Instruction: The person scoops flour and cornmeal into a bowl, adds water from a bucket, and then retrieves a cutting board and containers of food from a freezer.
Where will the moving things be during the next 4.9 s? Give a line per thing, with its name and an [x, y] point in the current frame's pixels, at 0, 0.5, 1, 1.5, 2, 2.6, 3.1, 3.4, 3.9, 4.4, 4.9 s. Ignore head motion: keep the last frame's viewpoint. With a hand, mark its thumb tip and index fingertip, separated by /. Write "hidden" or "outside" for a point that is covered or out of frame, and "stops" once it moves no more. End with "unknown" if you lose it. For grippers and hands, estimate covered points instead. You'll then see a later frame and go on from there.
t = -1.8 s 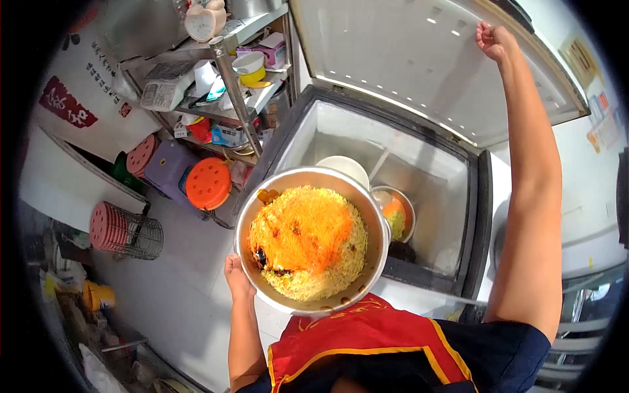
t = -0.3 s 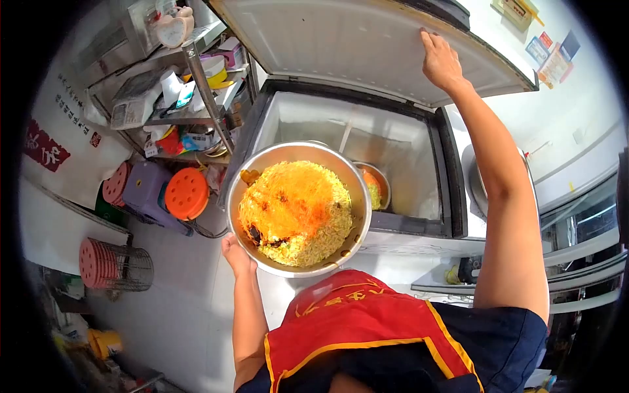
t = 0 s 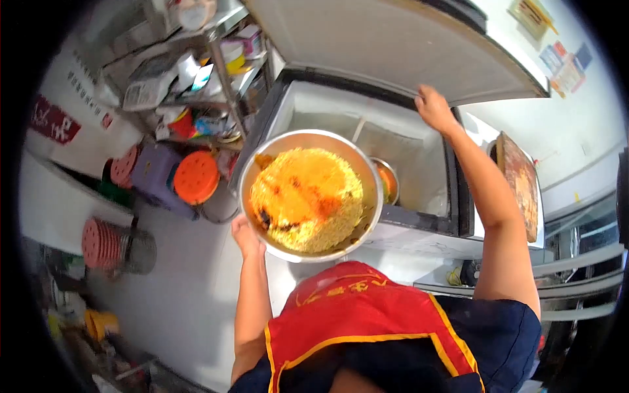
large steel bowl of shredded carrot and chopped vegetables: [311, 196] [316, 196] [443, 185] [515, 182] [514, 185] [526, 177] stops
white plastic bucket of pale dough: [333, 138] [333, 138] [333, 138] [333, 138] [333, 138] [333, 138] [333, 138] [283, 136] [272, 124] [247, 111] [114, 215]
left hand: [245, 215]/[247, 215] [249, 214]/[249, 215] [367, 152]/[375, 150] [494, 131]/[497, 141] [483, 129]/[487, 144] [237, 147]/[227, 142] [230, 152]/[217, 145] [233, 153]/[219, 146] [232, 152]/[218, 145] [226, 150]/[215, 150] [118, 240]/[128, 228]
right hand: [419, 100]/[419, 91] [388, 169]/[377, 166] [524, 200]/[519, 198] [560, 211]/[554, 210] [557, 216]/[550, 218] [353, 161]/[356, 159] [324, 164]/[325, 168] [317, 170]/[318, 172] [308, 149]/[308, 152] [294, 118]/[296, 121] [141, 169]/[155, 166]

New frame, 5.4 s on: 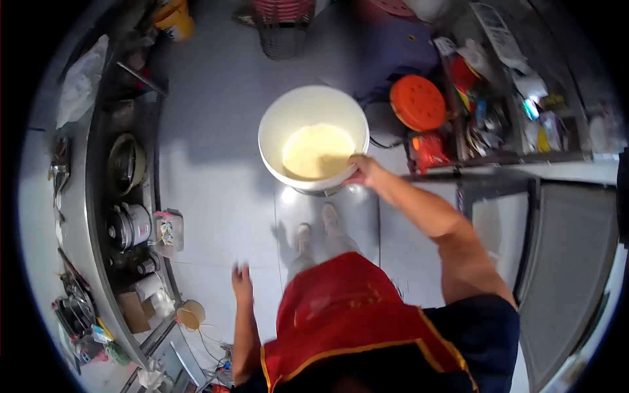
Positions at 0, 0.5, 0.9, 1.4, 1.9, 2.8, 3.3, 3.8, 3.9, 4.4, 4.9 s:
large steel bowl of shredded carrot and chopped vegetables: outside outside outside outside outside outside outside outside outside outside [489, 390]
white plastic bucket of pale dough: [313, 139] [315, 154] [331, 160] [370, 208] stops
left hand: [247, 268]/[238, 266] [265, 302]/[259, 303] [271, 252]/[267, 251] [402, 224]/[400, 221] [478, 368]/[477, 365] outside outside outside outside unknown
right hand: [350, 161]/[347, 162] [329, 173]/[329, 174] [342, 195]/[342, 191] [435, 357]/[434, 350] outside outside outside outside outside outside outside

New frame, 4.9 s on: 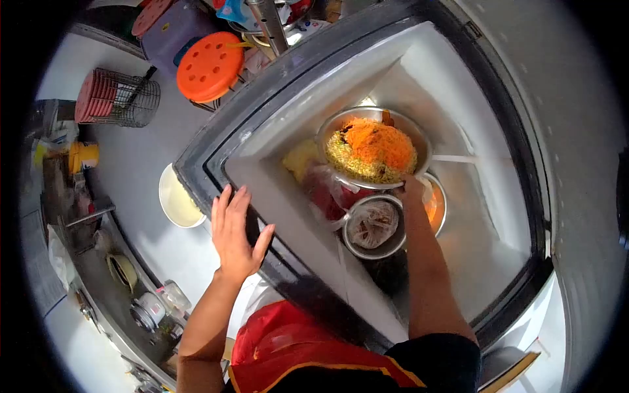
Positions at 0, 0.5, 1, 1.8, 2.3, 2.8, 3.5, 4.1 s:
large steel bowl of shredded carrot and chopped vegetables: [374, 147] [363, 148] [365, 150] [379, 161] stops
worn wooden cutting board: [511, 373] [511, 373] [511, 373] [511, 373] [511, 373] [480, 379] [487, 389] [492, 350]
large steel bowl of brown shredded filling: [499, 364] [499, 364] [499, 364] [499, 364] [499, 364] [499, 364] [499, 364] [481, 388]
left hand: [270, 225]/[249, 195] [289, 225]/[268, 196] [289, 221]/[269, 194] [303, 262]/[282, 239] outside outside outside/[471, 380] outside
right hand: [404, 174]/[405, 177] [393, 168]/[394, 170] [397, 169]/[396, 171] outside outside outside outside outside

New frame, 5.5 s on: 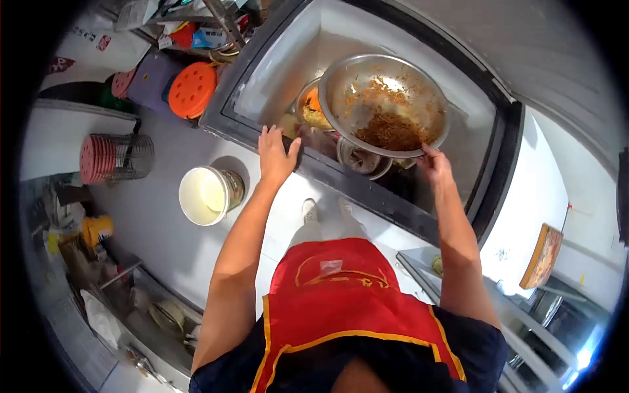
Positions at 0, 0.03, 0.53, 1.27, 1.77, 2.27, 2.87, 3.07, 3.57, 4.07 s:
white chest freezer lid: [531, 54] [531, 54] [531, 54] [531, 54] [575, 104] [561, 98] [422, 94] stops
worn wooden cutting board: [542, 256] [542, 256] [542, 256] [542, 256] [542, 256] [542, 256] [542, 256] [542, 256] [542, 256] [557, 251]
left hand: [298, 143]/[282, 130] [302, 142]/[285, 129] [346, 125]/[332, 113] [343, 123]/[324, 111] [345, 123]/[324, 110] [340, 123]/[320, 108] [257, 202]/[249, 200] [265, 214]/[261, 212] [292, 239]/[291, 241] [344, 248]/[337, 244]
right hand: [425, 146]/[425, 145] [424, 144]/[425, 143] [407, 135]/[408, 135] [446, 100]/[443, 95] [576, 92]/[560, 81] unknown

